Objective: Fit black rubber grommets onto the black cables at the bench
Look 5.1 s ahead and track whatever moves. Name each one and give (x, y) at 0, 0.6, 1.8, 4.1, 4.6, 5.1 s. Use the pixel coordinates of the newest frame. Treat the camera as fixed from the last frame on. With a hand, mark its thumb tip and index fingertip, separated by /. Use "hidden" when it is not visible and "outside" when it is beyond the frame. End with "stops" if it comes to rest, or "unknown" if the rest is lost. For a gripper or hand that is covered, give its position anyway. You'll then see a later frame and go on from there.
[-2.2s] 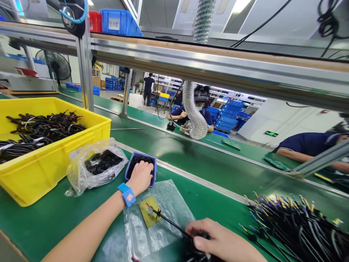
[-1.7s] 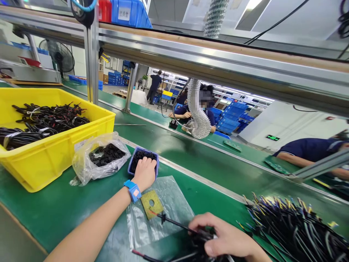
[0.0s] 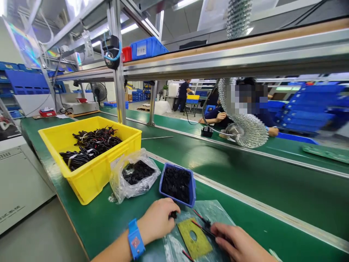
bundle of black cables: (221, 244) outside outside (241, 260) outside outside
black rubber grommet: (173, 215) (176, 226) (188, 222) (215, 235) (217, 240) (217, 239)
left hand: (169, 219)/(182, 217) (177, 216)/(176, 230) (187, 226)/(191, 222) (216, 243)/(217, 235) (219, 250)/(218, 244) (214, 246)/(215, 240)
right hand: (214, 237)/(212, 243) (220, 250)/(213, 250) (217, 241)/(219, 248) (217, 242)/outside (223, 246)/(224, 259) (224, 248)/outside

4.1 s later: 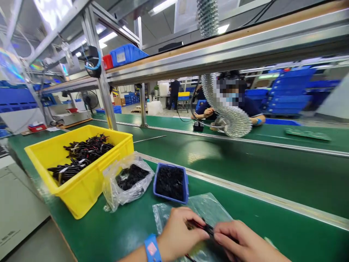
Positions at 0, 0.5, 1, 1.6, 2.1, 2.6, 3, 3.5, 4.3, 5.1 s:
bundle of black cables: (232, 249) outside outside outside outside outside outside outside outside outside
left hand: (210, 237)/(210, 228) (213, 243)/(212, 237) (208, 240)/(209, 234) (212, 244)/(211, 233) (198, 235)/(198, 219) (168, 191)/(174, 189) (175, 190)/(178, 187) (171, 182)/(178, 186) (167, 224)/(175, 215) (168, 224)/(175, 215)
right hand: (209, 235)/(226, 254) (216, 238)/(218, 251) (217, 240)/(227, 261) (217, 240)/(225, 260) (213, 237)/(228, 259) (216, 224)/(221, 231) outside (220, 261)/outside outside (220, 252)/(209, 243)

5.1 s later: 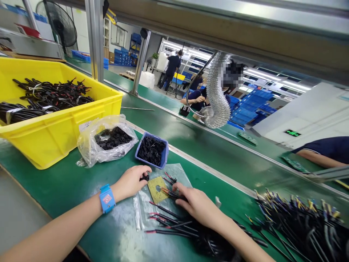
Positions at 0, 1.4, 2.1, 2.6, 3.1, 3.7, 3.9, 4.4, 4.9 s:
bundle of black cables: (210, 234) (213, 230) (211, 231) (211, 229) (213, 230) (213, 228) (217, 232) (221, 233) (224, 235)
black rubber grommet: (146, 177) hidden hidden hidden hidden (159, 177) (164, 181) (168, 184) (167, 182)
left hand: (144, 181)/(152, 175) (154, 183)/(163, 186) (153, 184)/(160, 188) (151, 183)/(157, 188) (149, 187)/(155, 191) (162, 179)/(160, 176) (166, 184)/(164, 179) (170, 191)/(167, 183) (171, 188)/(166, 182)
right hand: (180, 201)/(173, 195) (181, 196)/(173, 196) (175, 192)/(169, 192) (170, 206)/(169, 210) (174, 196)/(173, 201) (175, 189)/(179, 197) (175, 190)/(179, 198) (175, 192)/(178, 200) (176, 192)/(180, 200)

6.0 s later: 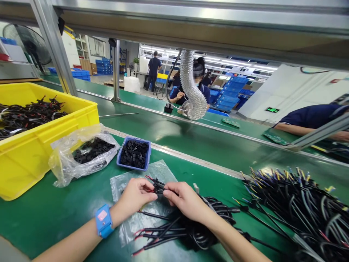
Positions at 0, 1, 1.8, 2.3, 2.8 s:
bundle of black cables: (204, 226) (199, 222) (197, 221) (198, 224) (200, 219)
black rubber grommet: hidden (124, 192) (124, 190) (124, 187) (140, 188)
left hand: (157, 197)/(155, 192) (162, 195)/(161, 189) (129, 191)/(131, 185) (125, 189)/(129, 192) (142, 185)/(137, 187)
right hand: (162, 191)/(169, 202) (165, 191)/(168, 202) (165, 188)/(168, 200) (166, 188)/(163, 187) (158, 196)/(156, 201)

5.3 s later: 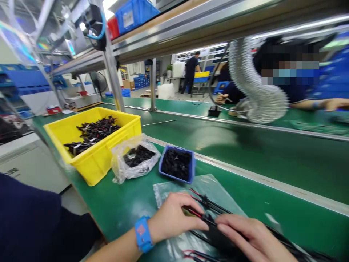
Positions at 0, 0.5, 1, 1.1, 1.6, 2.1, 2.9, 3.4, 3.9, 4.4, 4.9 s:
black rubber grommet: (207, 217) (215, 227) (214, 222) (214, 222) (212, 223) hidden hidden hidden hidden hidden hidden
left hand: (214, 230)/(208, 218) (216, 233)/(216, 236) (216, 231)/(214, 223) (217, 232)/(215, 224) (193, 194)/(191, 182) (190, 196)/(192, 195) (189, 199)/(193, 197) (189, 198)/(192, 196) (179, 173)/(183, 170) (179, 166)/(181, 171) (166, 196)/(172, 196)

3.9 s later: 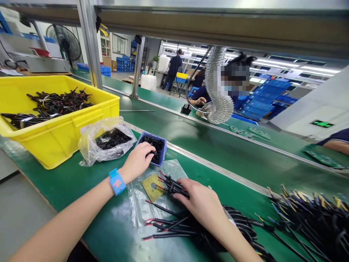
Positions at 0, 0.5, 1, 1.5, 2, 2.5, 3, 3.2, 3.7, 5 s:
bundle of black cables: (215, 229) (218, 223) (215, 220) (215, 220) (214, 220) (214, 222) (214, 219) (213, 217) (212, 216) (214, 221)
black rubber grommet: hidden hidden (137, 174) (139, 181) (150, 187) (152, 181) (161, 191) (164, 195) (170, 206) (165, 197)
left hand: (152, 155)/(156, 153) (153, 149)/(154, 154) (138, 175)/(143, 175) (139, 182)/(145, 183) (149, 189)/(152, 190) (154, 185)/(154, 181) (157, 194)/(159, 190) (162, 197)/(164, 195) (172, 201)/(172, 206) (160, 194)/(165, 192)
right hand: (180, 192)/(179, 186) (177, 222)/(172, 224) (168, 214)/(168, 219) (172, 198)/(166, 198) (175, 197)/(169, 202) (171, 197)/(170, 203) (170, 199)/(166, 202) (170, 200)/(166, 206) (170, 201)/(179, 218) (172, 201)/(170, 205)

